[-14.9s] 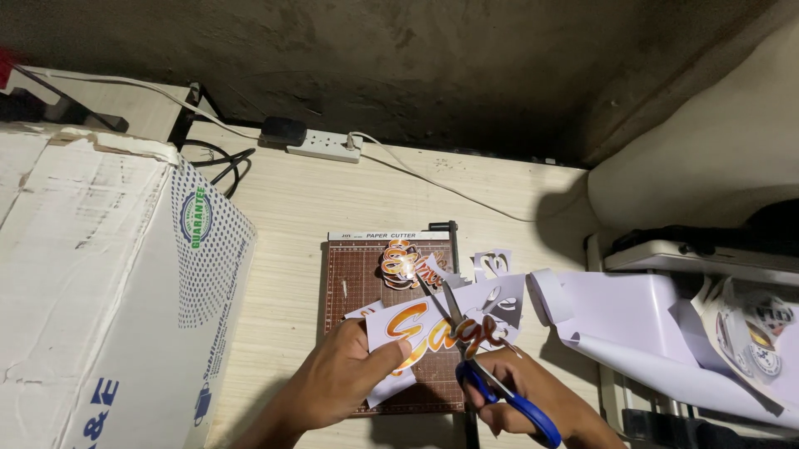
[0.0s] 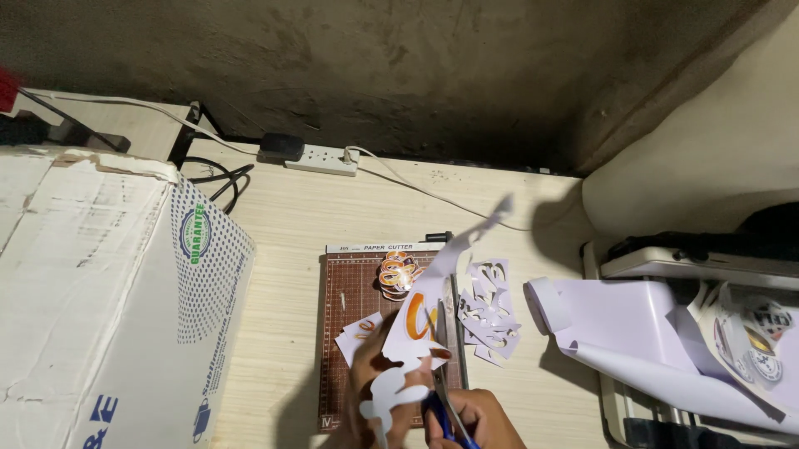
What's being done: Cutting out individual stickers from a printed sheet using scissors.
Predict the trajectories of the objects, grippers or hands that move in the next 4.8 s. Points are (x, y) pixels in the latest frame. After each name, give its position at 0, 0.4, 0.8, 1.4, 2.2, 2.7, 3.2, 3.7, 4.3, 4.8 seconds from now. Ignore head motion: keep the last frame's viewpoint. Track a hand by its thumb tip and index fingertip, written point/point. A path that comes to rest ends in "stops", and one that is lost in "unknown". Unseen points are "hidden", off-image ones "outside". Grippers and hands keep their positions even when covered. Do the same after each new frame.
blue-handled scissors: (442, 402) (442, 377) (441, 364) (440, 366) (450, 371) (454, 363) (455, 363) (464, 360) (471, 357) (459, 360)
white sticker sheet with orange "Eagle" lettering: (418, 327) (413, 313) (413, 304) (418, 309) (422, 322) (421, 328) (421, 328) (422, 332) (432, 327) (420, 323)
left hand: (429, 440)/(431, 409) (403, 340)/(409, 312) (404, 323)/(402, 304) (426, 344)/(429, 315) (421, 331)/(429, 330) (423, 342)/(425, 341) (422, 334)/(429, 341) (418, 338)/(424, 346) (421, 317)/(427, 317) (412, 314)/(411, 331)
right hand: (429, 443)/(447, 437) (428, 408)/(433, 401) (425, 387)/(428, 383) (423, 388)/(427, 389) (431, 395)/(435, 394) (437, 397)/(436, 390) (434, 397)/(433, 377) (466, 405)/(471, 390) (463, 402)/(457, 384) (442, 398)/(445, 383)

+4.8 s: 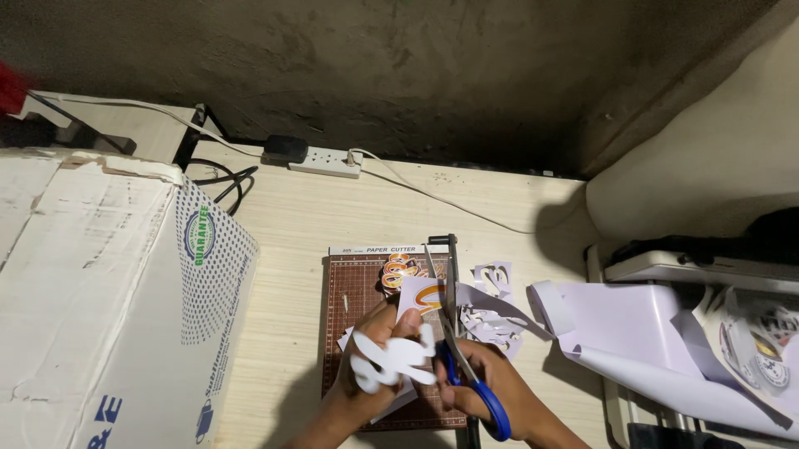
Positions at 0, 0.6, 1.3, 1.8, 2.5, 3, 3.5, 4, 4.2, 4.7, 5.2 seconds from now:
blue-handled scissors: (459, 359) (473, 362) (487, 365) (482, 364) (480, 365) (475, 367) (462, 373) (463, 376) (457, 375) stops
white sticker sheet with orange "Eagle" lettering: (422, 322) (429, 320) (441, 337) (448, 339) (457, 352) (458, 347) (459, 346) (466, 336) (467, 332) (462, 311) (450, 305)
left hand: (414, 312)/(413, 329) (402, 323)/(406, 323) (411, 318)/(412, 344) (421, 315)/(419, 342) (427, 323)/(407, 351) (425, 326)/(410, 354) (430, 317)/(419, 327) (430, 326)/(417, 339) (431, 323)/(422, 326) (427, 325)/(429, 329) (434, 329)/(427, 344)
right hand: (443, 396)/(445, 381) (473, 405)/(484, 389) (499, 415)/(506, 393) (501, 413)/(501, 388) (491, 413)/(481, 345) (486, 416)/(471, 353) (468, 427)/(454, 369) (453, 426)/(448, 401) (456, 429)/(453, 396) (451, 423)/(458, 411) (450, 421)/(454, 415)

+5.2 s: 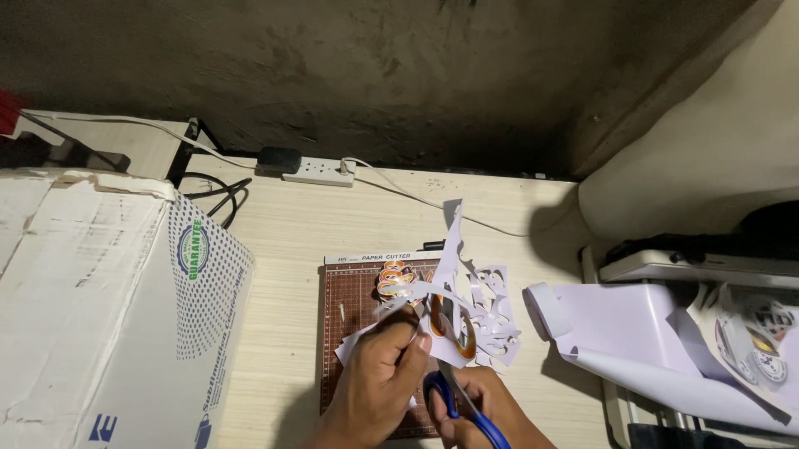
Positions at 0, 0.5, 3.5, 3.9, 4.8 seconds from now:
blue-handled scissors: (449, 384) (447, 389) hidden (454, 397) (475, 375)
white sticker sheet with orange "Eagle" lettering: (442, 312) (443, 312) (428, 330) (428, 330) (388, 296)
left hand: (427, 337)/(421, 351) (428, 340)/(411, 360) (423, 343)/(427, 337) (429, 343)/(434, 325) (394, 303)/(392, 331)

